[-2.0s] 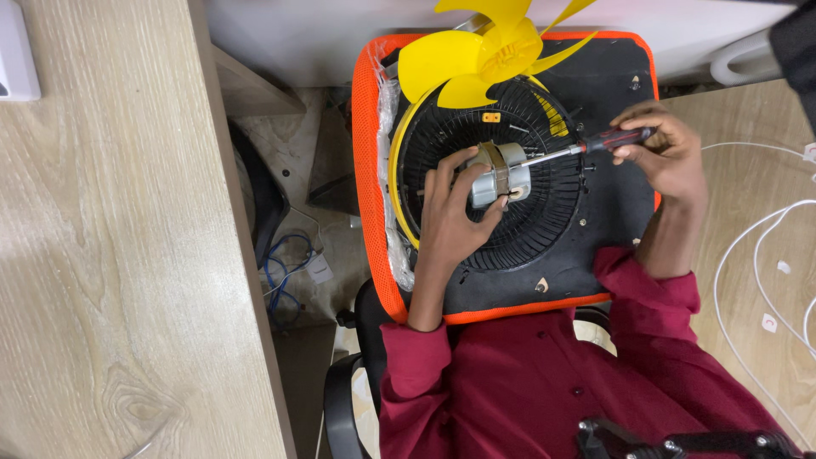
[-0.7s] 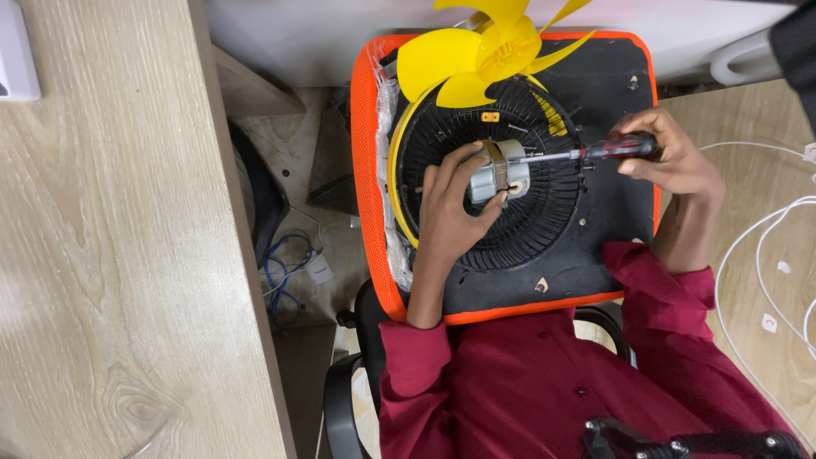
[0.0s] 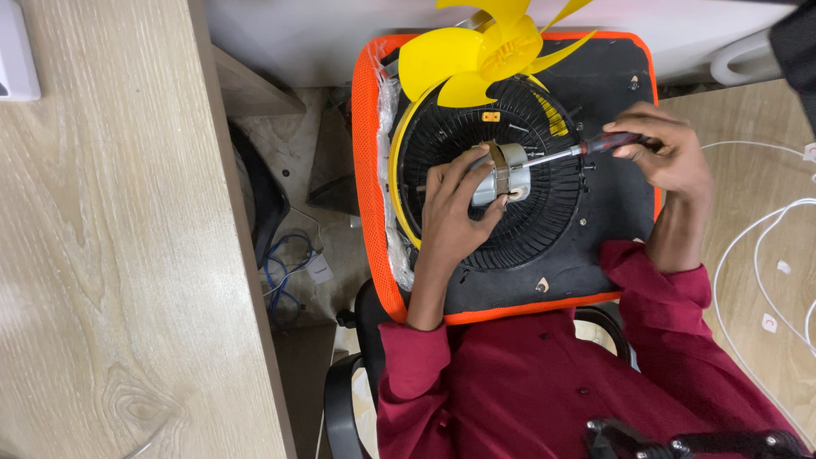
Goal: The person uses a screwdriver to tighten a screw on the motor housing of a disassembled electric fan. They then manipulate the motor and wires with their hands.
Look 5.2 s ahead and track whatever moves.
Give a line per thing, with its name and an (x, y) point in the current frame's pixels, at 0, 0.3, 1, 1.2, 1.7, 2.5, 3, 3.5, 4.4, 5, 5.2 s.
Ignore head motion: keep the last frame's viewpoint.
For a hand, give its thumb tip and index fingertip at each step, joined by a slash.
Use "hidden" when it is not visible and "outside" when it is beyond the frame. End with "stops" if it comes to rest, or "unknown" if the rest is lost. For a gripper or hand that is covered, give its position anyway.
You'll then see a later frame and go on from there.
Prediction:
red and black screwdriver: (587, 148) (587, 154) (587, 148) (588, 148) (588, 150) (587, 149) (589, 127) (596, 131) (600, 140) stops
left hand: (503, 204)/(492, 166) (502, 205)/(494, 167) (501, 202)/(491, 164) (502, 199)/(488, 160) (500, 195)/(485, 156) (504, 203)/(492, 165) (503, 197)/(486, 156) (495, 187)/(491, 174) (492, 188)/(494, 177) (487, 176)/(487, 163) (488, 177)/(486, 165)
right hand: (610, 155)/(612, 131) (618, 156)/(607, 140) (619, 150)/(613, 129) (625, 148)/(613, 135) (625, 160)/(623, 127) (633, 140)/(619, 131) (638, 110)/(657, 85) (644, 117)/(677, 84) (638, 137)/(683, 103) (639, 139)/(685, 117) (639, 131)/(678, 118)

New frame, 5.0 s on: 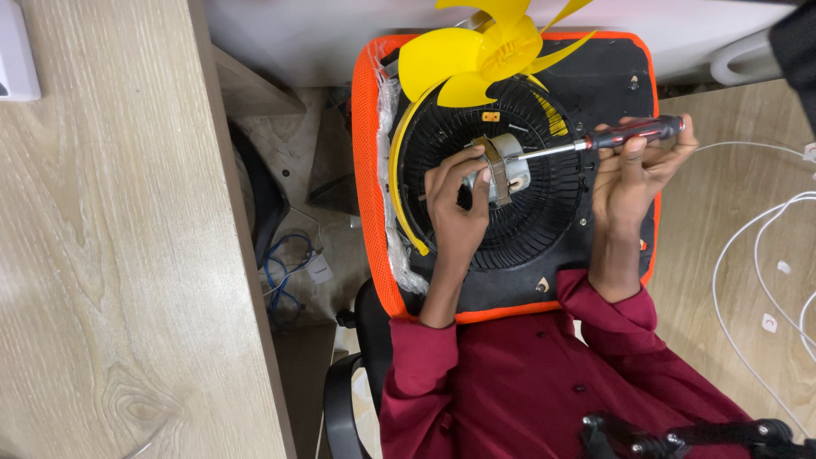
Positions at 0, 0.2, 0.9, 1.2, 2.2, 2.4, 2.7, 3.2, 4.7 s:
red and black screwdriver: (597, 140) (596, 143) (609, 133) (581, 140) (525, 214) stops
long metal screw: (518, 128) (518, 128) (518, 128) (518, 128) (518, 128) (518, 128) (527, 141) (538, 157) (548, 164)
left hand: (486, 176)/(485, 163) (487, 177)/(485, 165) (513, 220)/(500, 159) (512, 218)/(504, 165) (514, 211)/(471, 162) (519, 213)/(478, 160) (518, 211)/(483, 159) (517, 212)/(484, 158) (516, 193)/(481, 136)
right hand: (637, 139)/(683, 117) (637, 131)/(676, 118) (660, 138)/(677, 128) (625, 146)/(646, 136) (533, 190)/(533, 180) (541, 164)/(532, 138) (546, 180)/(527, 149) (554, 163)/(553, 154) (558, 175)/(555, 163)

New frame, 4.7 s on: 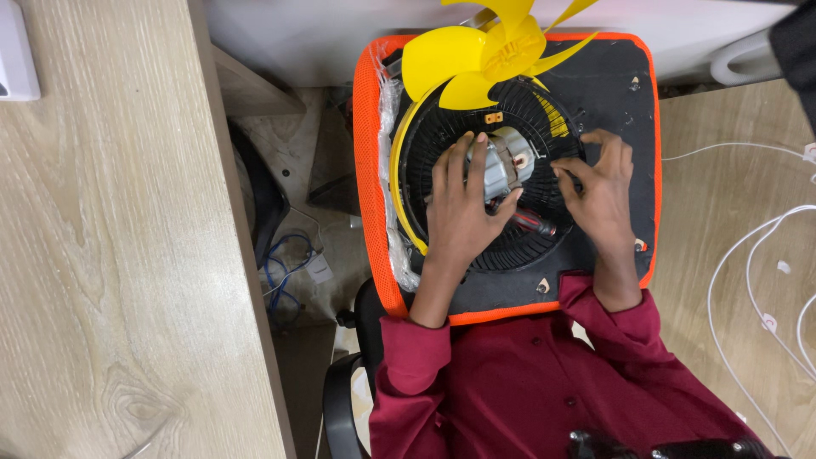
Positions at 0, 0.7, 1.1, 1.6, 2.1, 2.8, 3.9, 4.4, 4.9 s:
silver fan motor: (502, 163) (498, 164) (499, 163) (500, 163) (501, 163) (501, 164) (514, 194) (500, 171) (500, 171)
left hand: (517, 193)/(482, 136) (515, 195)/(479, 140) (516, 196)/(479, 141) (516, 196)/(479, 140) (516, 196)/(479, 141) (517, 195)/(478, 139) (556, 154)/(546, 132) (585, 172)/(594, 138) (584, 171)/(581, 163)
right hand: (559, 174)/(556, 163) (555, 171)/(557, 162) (551, 164)/(553, 154) (556, 164)/(554, 154) (555, 170)/(549, 157) (551, 166)/(555, 158) (592, 153)/(585, 143) stops

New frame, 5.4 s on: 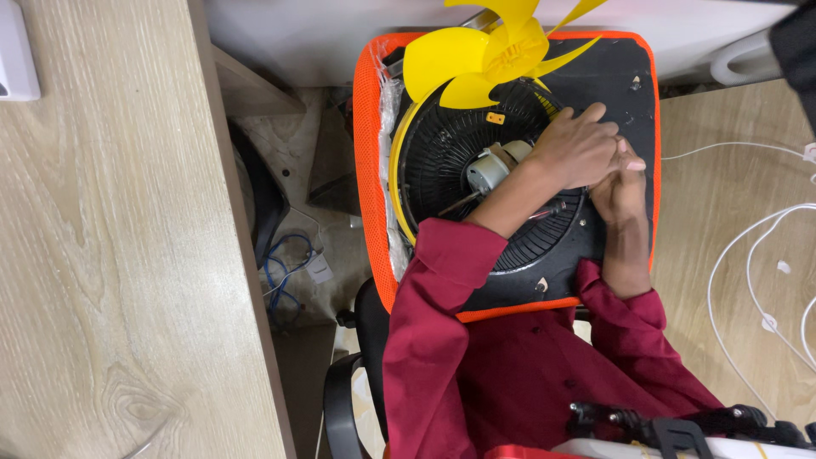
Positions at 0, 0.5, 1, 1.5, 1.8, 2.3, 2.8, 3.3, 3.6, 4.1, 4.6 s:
long metal screw: hidden hidden hidden hidden hidden hidden (649, 141) (618, 153) (599, 160) (564, 174) (562, 175)
left hand: (634, 168)/(599, 156) (650, 176)/(614, 164) (666, 187)/(630, 166) (681, 210)/(631, 182) (675, 213)/(625, 180) (672, 213)/(625, 174) (646, 186)/(605, 164) (574, 156)/(552, 141) (560, 175)/(565, 161) (554, 194)/(562, 175) (540, 201)/(563, 177)
right hand: (625, 146)/(605, 141) (591, 153)/(590, 155) (582, 161)/(584, 126) (584, 133)/(580, 89) (604, 147)/(568, 108) (626, 150)/(580, 115) (642, 148)/(640, 145) (552, 188)/(557, 175) (566, 170)/(566, 158) (570, 175)/(574, 157) (573, 174)/(560, 180)

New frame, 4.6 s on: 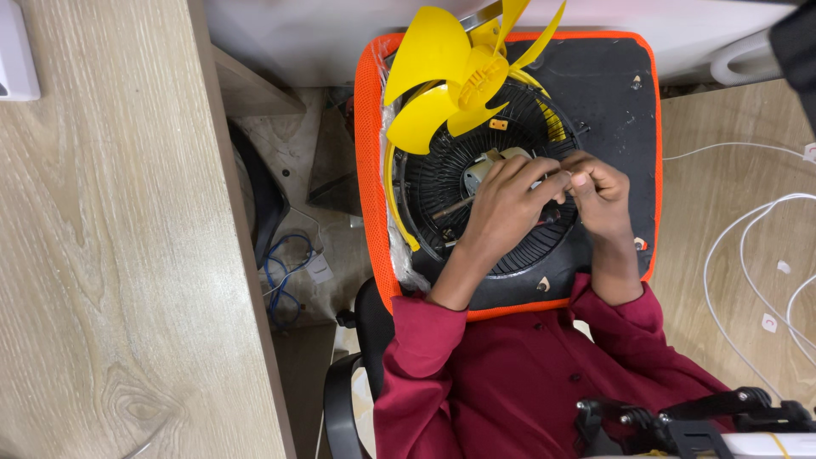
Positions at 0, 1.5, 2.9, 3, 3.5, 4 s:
left hand: (541, 201)/(564, 176) (545, 189)/(547, 172) stops
right hand: (574, 174)/(561, 179) (558, 182)/(551, 178) (571, 180)/(551, 175) (558, 177)/(550, 188) (571, 183)/(552, 170) (558, 180)/(549, 174)

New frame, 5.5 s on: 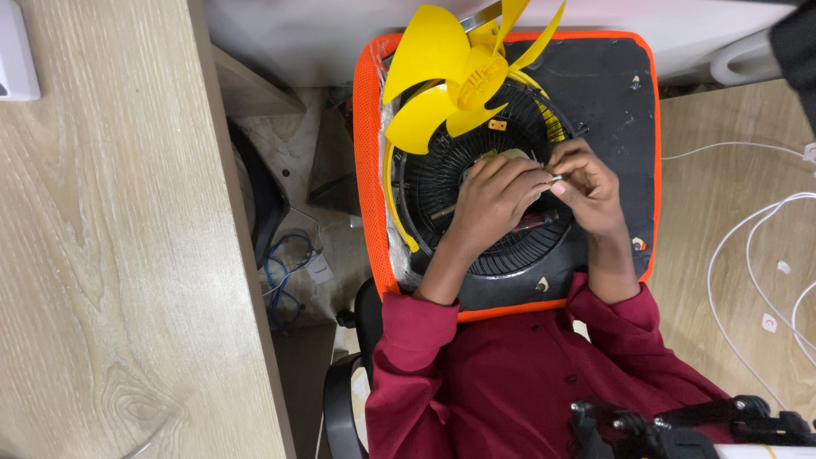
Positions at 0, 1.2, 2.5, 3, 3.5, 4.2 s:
right hand: (558, 183)/(555, 174) (559, 180)/(548, 191) (564, 180)/(549, 179) (554, 187)/(550, 182) (550, 186)/(560, 179) (552, 187)/(563, 183)

